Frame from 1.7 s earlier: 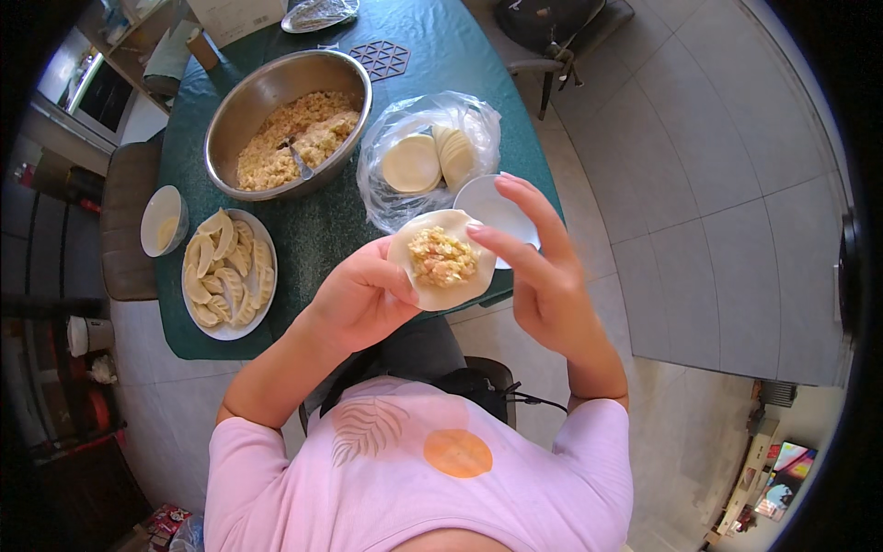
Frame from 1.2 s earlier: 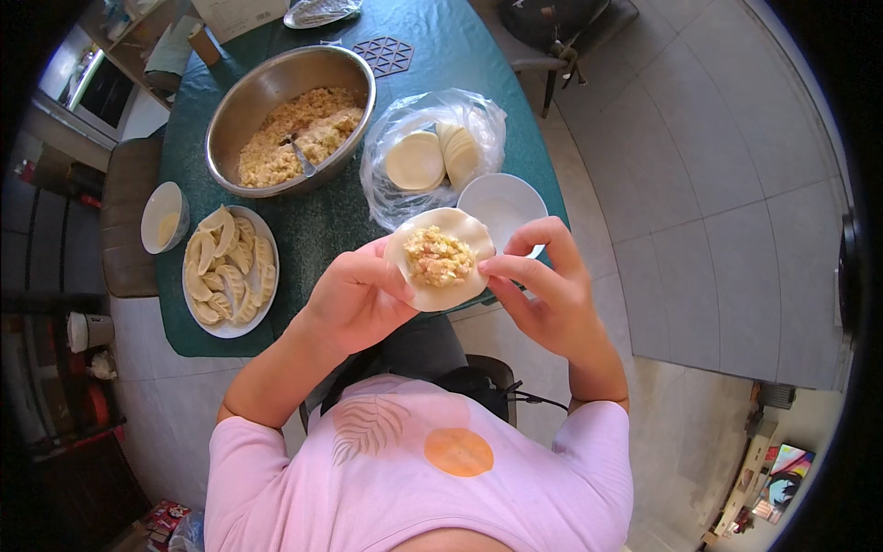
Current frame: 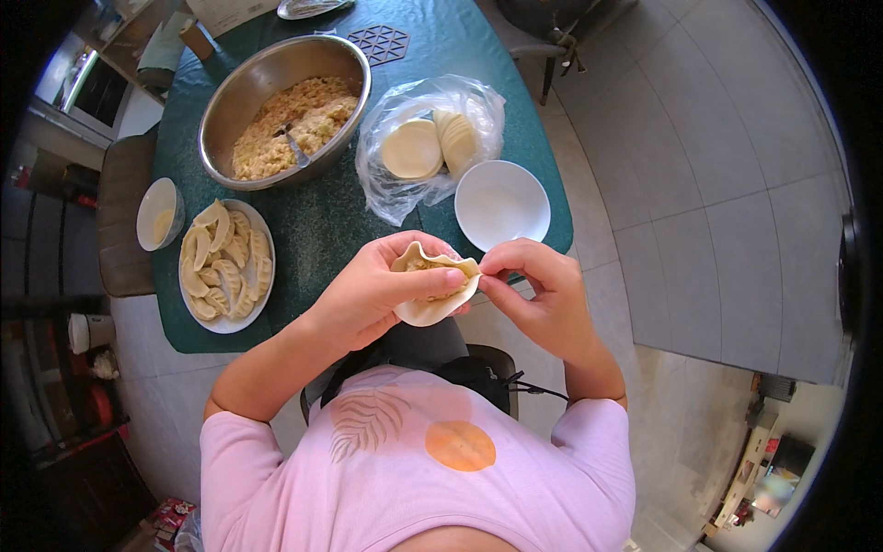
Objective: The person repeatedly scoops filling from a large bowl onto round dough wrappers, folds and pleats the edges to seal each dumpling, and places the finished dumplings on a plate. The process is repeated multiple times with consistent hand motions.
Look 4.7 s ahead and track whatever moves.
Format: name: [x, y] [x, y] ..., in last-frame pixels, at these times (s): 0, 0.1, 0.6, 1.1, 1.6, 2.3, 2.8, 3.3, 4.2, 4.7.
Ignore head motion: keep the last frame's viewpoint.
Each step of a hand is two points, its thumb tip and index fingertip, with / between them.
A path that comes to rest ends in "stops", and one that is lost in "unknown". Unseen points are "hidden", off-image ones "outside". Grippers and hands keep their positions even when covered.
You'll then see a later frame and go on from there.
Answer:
left hand: [456, 276]/[459, 262] [456, 276]/[458, 264] [453, 274]/[458, 268] [453, 277]/[456, 267] [447, 275]/[445, 257] [449, 292]/[457, 274] [440, 279]/[446, 261] [441, 286]/[440, 265] [433, 288]/[439, 272] [432, 282]/[432, 264]
right hand: [482, 285]/[488, 270] [483, 283]/[488, 269] [478, 284]/[480, 271] [476, 290]/[476, 267] [477, 283]/[481, 262] [474, 288]/[475, 271] [475, 298]/[473, 276] [474, 291]/[469, 270] [461, 294]/[455, 267] [456, 294]/[454, 270]

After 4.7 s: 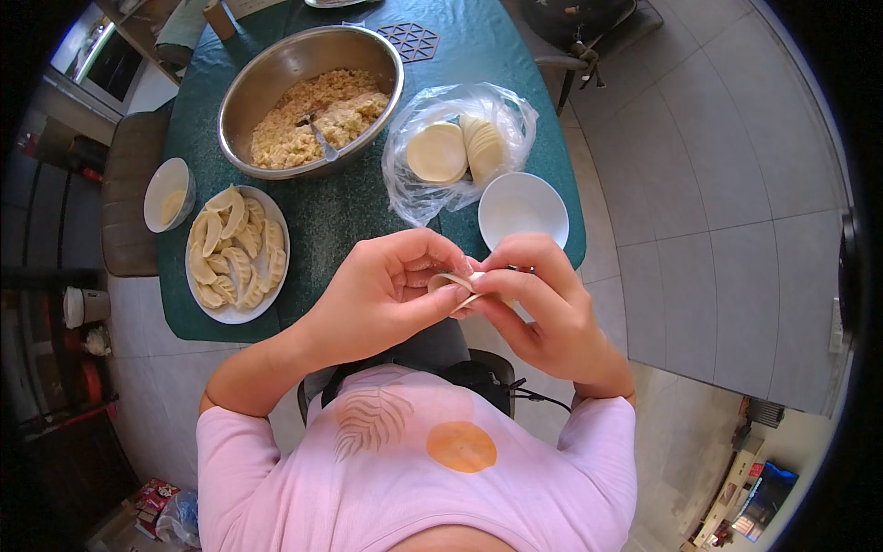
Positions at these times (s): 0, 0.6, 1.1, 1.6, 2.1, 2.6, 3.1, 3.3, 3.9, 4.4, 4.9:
dumpling with filling: [457, 291] [467, 294] [442, 269] [366, 255] [312, 247] [298, 251] [294, 244] [291, 242] [243, 198] [255, 179] [256, 179]
metal spoon: [319, 135] [319, 135] [319, 135] [319, 135] [319, 135] [309, 103] [290, 100] [287, 101] [327, 79] [268, 105] [222, 130]
left hand: [463, 291]/[464, 274] [463, 287]/[465, 276] [456, 304]/[463, 242] [372, 277]/[382, 228] [313, 265]/[332, 226] [297, 267]/[317, 232] [292, 257]/[314, 227] [291, 255]/[312, 225] [240, 209]/[258, 175] [250, 185]/[266, 159] [249, 184]/[265, 155]
right hand: [483, 304]/[487, 282] [480, 298]/[482, 276] [462, 269]/[467, 255] [374, 251]/[379, 229] [363, 179]/[332, 145] [327, 112]/[311, 103] [297, 86]/[306, 86] [298, 78]/[306, 82] [377, 34]/[365, 52] [363, 8]/[338, 40] [259, 128]/[275, 122]

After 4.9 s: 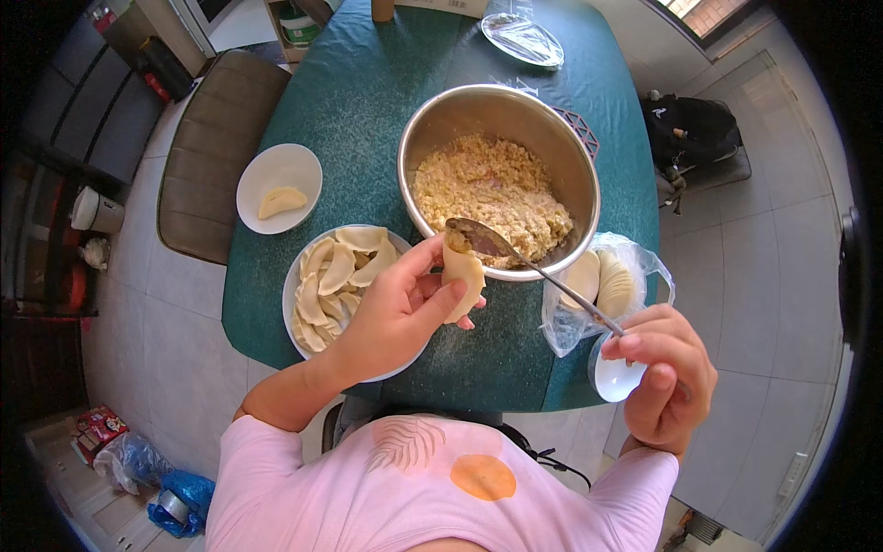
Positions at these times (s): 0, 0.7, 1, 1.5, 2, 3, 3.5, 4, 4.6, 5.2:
dumpling with filling: [462, 273] [461, 279] [462, 277] [472, 288] [492, 327] [495, 368] stops
metal spoon: [538, 272] [508, 309] [519, 298] [510, 227] stops
left hand: [466, 285]/[469, 242] [466, 279]/[469, 247] [466, 278]/[470, 244] [468, 296]/[479, 250] [483, 339]/[492, 278] [485, 377]/[502, 322] [485, 380]/[505, 325] [487, 383]/[501, 324] [485, 386]/[499, 326] [485, 387]/[493, 338]
right hand: [646, 371]/[627, 337] [547, 437]/[555, 406] [572, 444]/[576, 404] [536, 290]/[527, 266] [519, 344]/[519, 321] [507, 397]/[511, 373] [506, 396]/[507, 376] [507, 390]/[512, 370] [515, 381]/[529, 367] [519, 391]/[524, 370]

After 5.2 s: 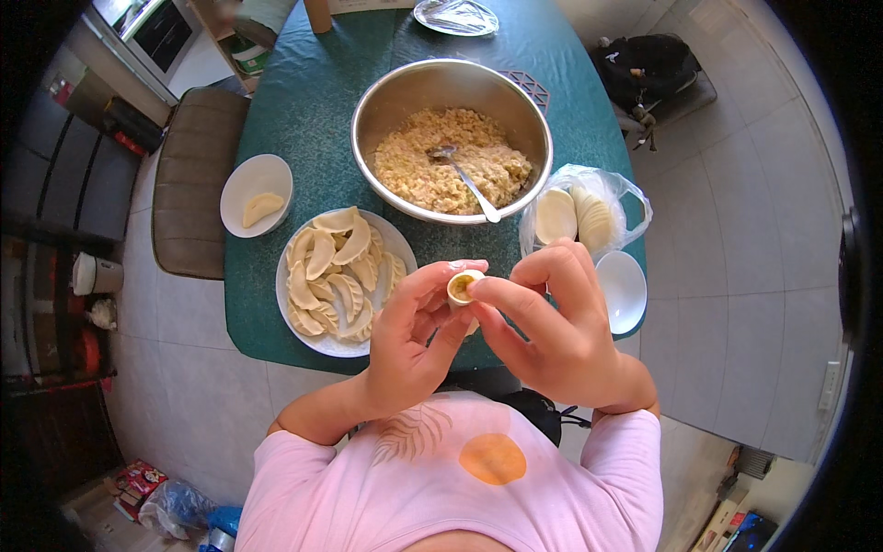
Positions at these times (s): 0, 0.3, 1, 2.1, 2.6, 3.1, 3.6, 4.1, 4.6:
left hand: [464, 319]/[457, 267] [459, 307]/[449, 265] [466, 315]/[458, 265] [465, 318]/[467, 278] [463, 316]/[465, 279] [463, 315]/[453, 274] [470, 315]/[452, 285] [474, 311]/[458, 286] [471, 313]/[460, 284]

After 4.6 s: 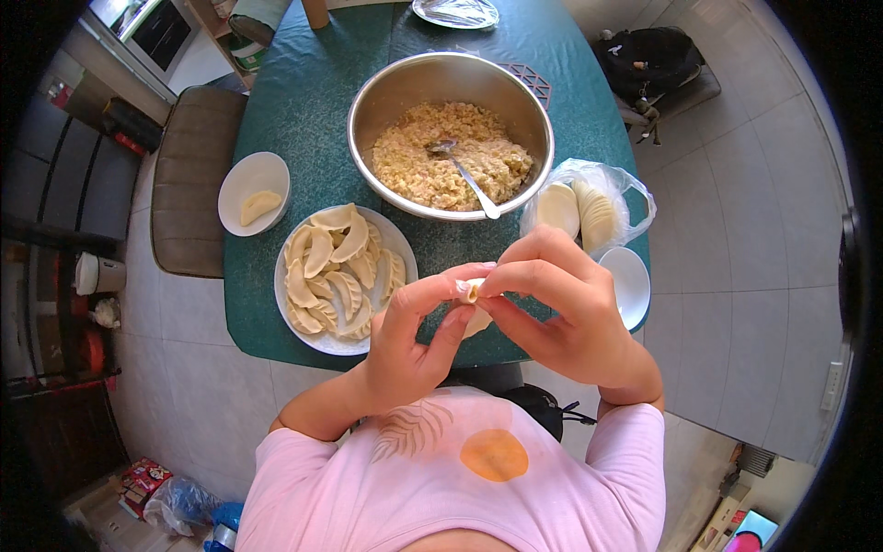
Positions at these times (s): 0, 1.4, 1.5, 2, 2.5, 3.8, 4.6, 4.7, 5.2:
dumpling with filling: [473, 302] [467, 304] [466, 303] [439, 291] [369, 308] [350, 310] [393, 316] [368, 287] [324, 293]
left hand: [468, 313]/[456, 284] [461, 318]/[451, 283] [462, 317]/[452, 282] [409, 273]/[411, 252] [340, 284]/[343, 269] [326, 291]/[344, 268] [334, 369]/[331, 355] [315, 364]/[312, 353] [329, 318]/[318, 288]
right hand: [493, 304]/[488, 285] [482, 319]/[473, 285] [478, 318]/[470, 283] [480, 296]/[483, 266] [407, 328]/[415, 313] [390, 367]/[400, 327] [389, 315]/[393, 294] [362, 299]/[374, 282] [335, 278]/[344, 283]

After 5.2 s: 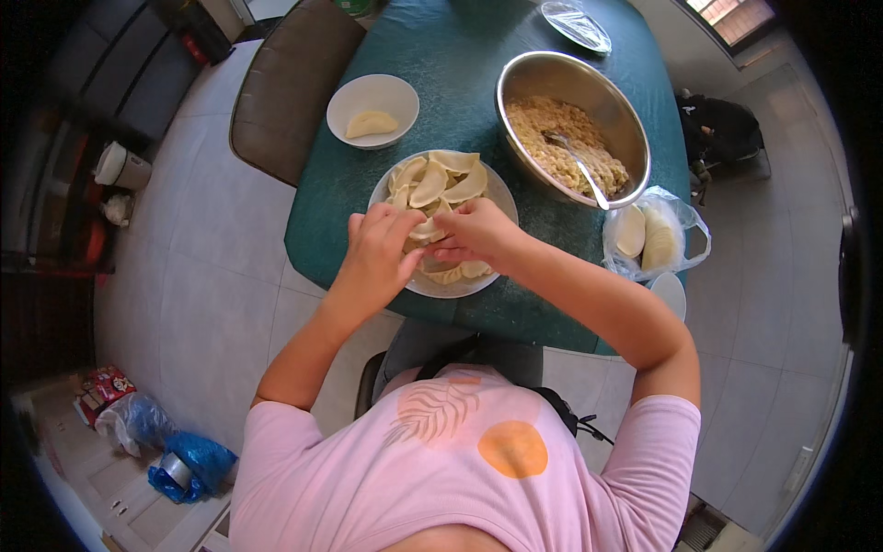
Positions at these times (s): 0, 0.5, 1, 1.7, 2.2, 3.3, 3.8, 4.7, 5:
left hand: [417, 255]/[423, 220] [406, 226]/[418, 212] [415, 239]/[423, 221] [427, 246]/[433, 222] [601, 299]/[612, 293] [621, 220]/[623, 232] [618, 252]/[627, 247] [617, 258]/[624, 248] [628, 242]/[627, 241]
right hand: [432, 218]/[435, 228] [433, 210]/[435, 226] [460, 230]/[457, 223] [607, 245]/[611, 241] [632, 226]/[628, 220] [639, 229]/[635, 223] [637, 247]/[636, 237] [629, 221]/[630, 220] [631, 223]/[631, 222]

